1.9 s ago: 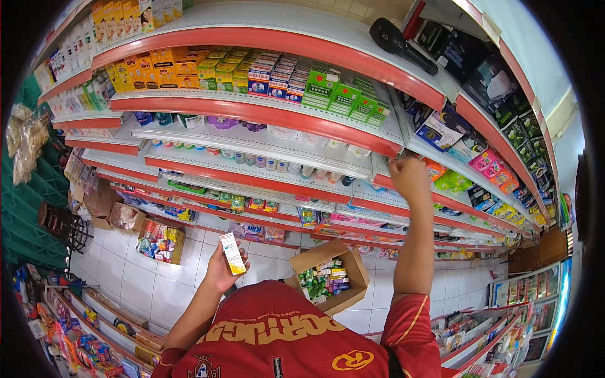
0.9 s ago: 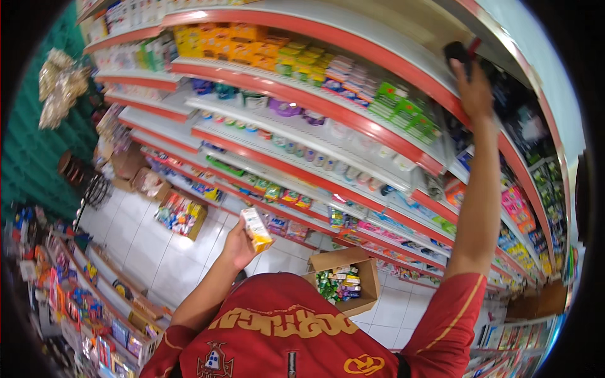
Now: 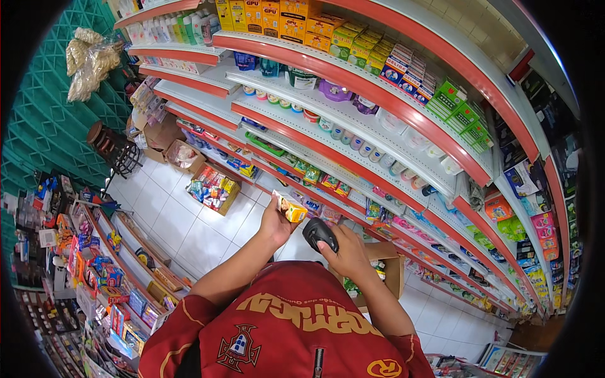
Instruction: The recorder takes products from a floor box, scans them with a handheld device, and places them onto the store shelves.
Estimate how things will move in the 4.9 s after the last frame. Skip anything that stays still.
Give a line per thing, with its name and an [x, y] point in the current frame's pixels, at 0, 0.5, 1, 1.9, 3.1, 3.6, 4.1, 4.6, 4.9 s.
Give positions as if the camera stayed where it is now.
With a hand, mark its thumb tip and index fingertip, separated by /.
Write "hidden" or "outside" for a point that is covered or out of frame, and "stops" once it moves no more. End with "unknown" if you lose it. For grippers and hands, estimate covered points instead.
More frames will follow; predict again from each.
black handheld barcode scanner: [321, 236] [420, 218] [521, 78] [514, 81] stops
white and yellow product carton: [289, 208] [287, 205] [288, 198] [253, 96] outside outside outside stops
left hand: [274, 194]/[291, 195] [272, 193]/[287, 192] [271, 186]/[286, 185] [258, 115]/[268, 90] outside outside outside outside outside
right hand: [320, 245]/[331, 233] [433, 243]/[429, 205] [516, 82]/[525, 86] [282, 144]/[296, 108] outside outside outside stops

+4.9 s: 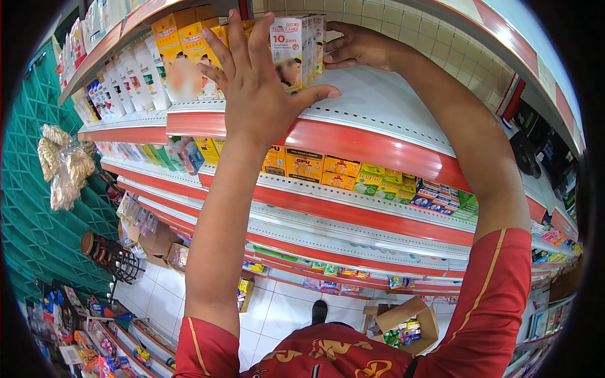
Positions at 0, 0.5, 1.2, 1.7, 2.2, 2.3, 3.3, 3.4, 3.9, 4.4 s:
left hand: [333, 92]/[268, 19] [333, 91]/[278, 14] [329, 88]/[267, 21] [328, 88]/[268, 22] [327, 78]/[271, 21] [326, 76]/[271, 22] [295, 338]/[293, 321] [274, 361]/[269, 349] [273, 339]/[266, 332] [364, 334]/[361, 327]
right hand: [327, 57]/[321, 33] [323, 57]/[317, 34] [322, 60]/[316, 38] [321, 60]/[316, 38] [359, 55]/[350, 36] [365, 60]/[359, 40] [348, 335]/[353, 323] [353, 352]/[357, 346] [378, 366]/[378, 367] [379, 360]/[378, 361]

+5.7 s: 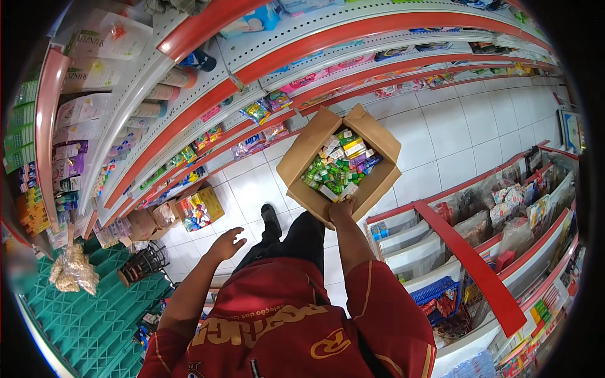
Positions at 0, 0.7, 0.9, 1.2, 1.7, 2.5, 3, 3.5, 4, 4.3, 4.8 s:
slim white and yellow product carton: [349, 191] [349, 191] [354, 191] [348, 190] [294, 222] [203, 254] [198, 249] [192, 247] [190, 251] [196, 257] [174, 254]
grey-green checked cloth: [180, 5] [180, 5] [180, 5] [180, 5] [180, 5] outside [202, 208] [208, 262] [191, 250] [174, 259] [165, 274]
left hand: [247, 241]/[243, 230] [231, 242]/[228, 227] [228, 242]/[225, 228] [243, 236]/[240, 223] [296, 231]/[303, 208] [195, 240]/[210, 239] [195, 241]/[203, 232] [198, 248]/[196, 232] [170, 241]/[189, 233] [160, 244]/[192, 228] [160, 239]/[168, 237]
right hand: [331, 210]/[336, 207] [331, 202]/[336, 205] [337, 202]/[338, 205] [334, 204]/[341, 194] [302, 213]/[296, 202] outside [219, 210]/[215, 194] [207, 262]/[209, 234] [188, 242]/[195, 231] [191, 258]/[178, 252] [181, 270]/[166, 260]

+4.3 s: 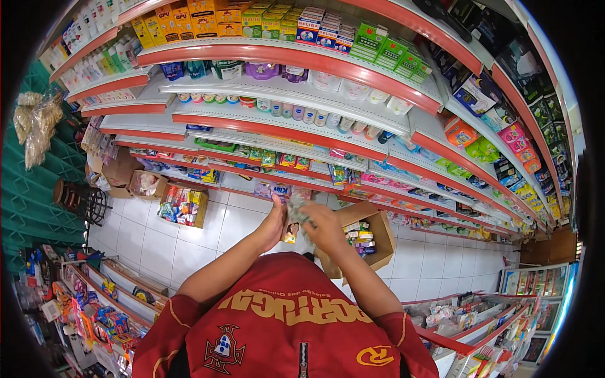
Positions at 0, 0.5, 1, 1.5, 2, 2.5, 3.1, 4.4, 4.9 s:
black handheld barcode scanner: [439, 13] [439, 13] [439, 13] [439, 13] [439, 13] [440, 11] [285, 209] [326, 201] [469, 16]
slim white and yellow product carton: [289, 227] [274, 211] [274, 203] [282, 223] [261, 236] [263, 221] [237, 205] [263, 201] [280, 203]
grey-green checked cloth: [300, 212] [313, 212] [332, 215] [443, 120] [434, 129] stops
left hand: [272, 194]/[301, 205] [273, 190]/[291, 195] [264, 181]/[283, 190] [275, 207]/[285, 214] [255, 221]/[264, 226] [249, 210]/[259, 213] [224, 204]/[234, 196] [252, 196]/[259, 191] [271, 194]/[279, 190]
right hand: [305, 222]/[303, 209] [316, 220]/[312, 205] [339, 215]/[347, 202] [433, 124]/[434, 116] [422, 85]/[421, 88] [426, 12]/[438, 6] [294, 208]/[291, 208] [337, 213]/[328, 200] [463, 35]/[470, 13]

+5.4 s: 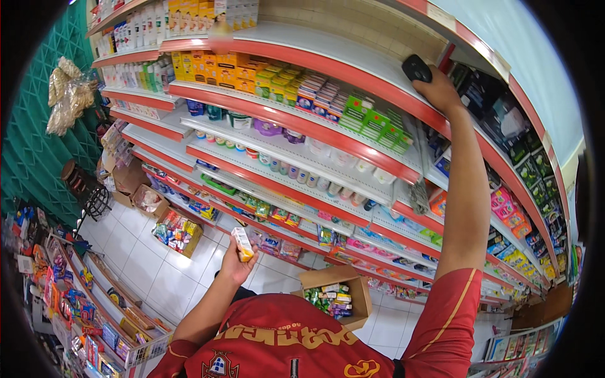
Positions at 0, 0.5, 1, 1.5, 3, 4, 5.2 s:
black handheld barcode scanner: [418, 71] [413, 68] [407, 65] [407, 65] [407, 65] [407, 65] hidden
slim white and yellow product carton: [243, 244] [210, 131] [213, 33] [243, 17] [239, 16] [234, 15] hidden
left hand: [232, 236]/[246, 238] [208, 135]/[218, 127] [208, 51]/[215, 35] [220, 47]/[219, 35] [222, 50]/[220, 36] [216, 46]/[217, 34] [251, 285]/[251, 280]
right hand: [414, 82]/[423, 71] [331, 36]/[346, 30] [222, 46]/[233, 39] [247, 27]/[259, 22] [241, 35]/[257, 22] [267, 58]/[268, 50] [306, 318]/[306, 320]

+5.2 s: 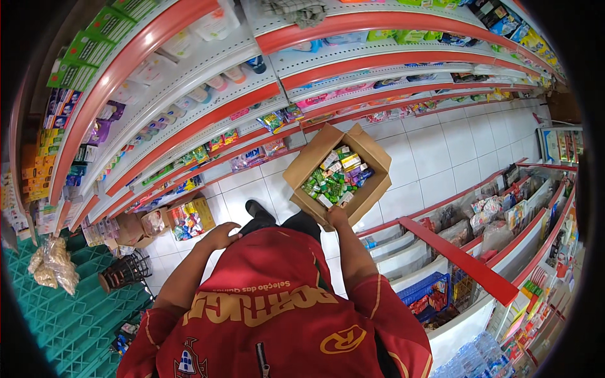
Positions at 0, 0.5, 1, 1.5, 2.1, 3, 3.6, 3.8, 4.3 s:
slim white and yellow product carton: [324, 201] [324, 201] [310, 200] [287, 197] [239, 217] [215, 203] [199, 201] [184, 204] [197, 216]
grey-green checked cloth: [295, 9] [295, 9] [295, 9] [295, 9] outside [227, 230] [208, 212] [225, 218] outside
left hand: [241, 236]/[240, 227] [231, 234]/[228, 226] [230, 228]/[229, 220] [274, 213]/[274, 186] [248, 210]/[243, 201] [186, 196]/[223, 181] [192, 186]/[206, 171] [175, 188]/[189, 176] [180, 199]/[203, 194]
right hand: [327, 211]/[329, 211] [312, 208]/[316, 207] [315, 205]/[320, 205] [291, 199]/[292, 197] [282, 9]/outside [245, 235]/[221, 232] [224, 229]/[201, 214] [237, 226]/[226, 209] [287, 6]/outside

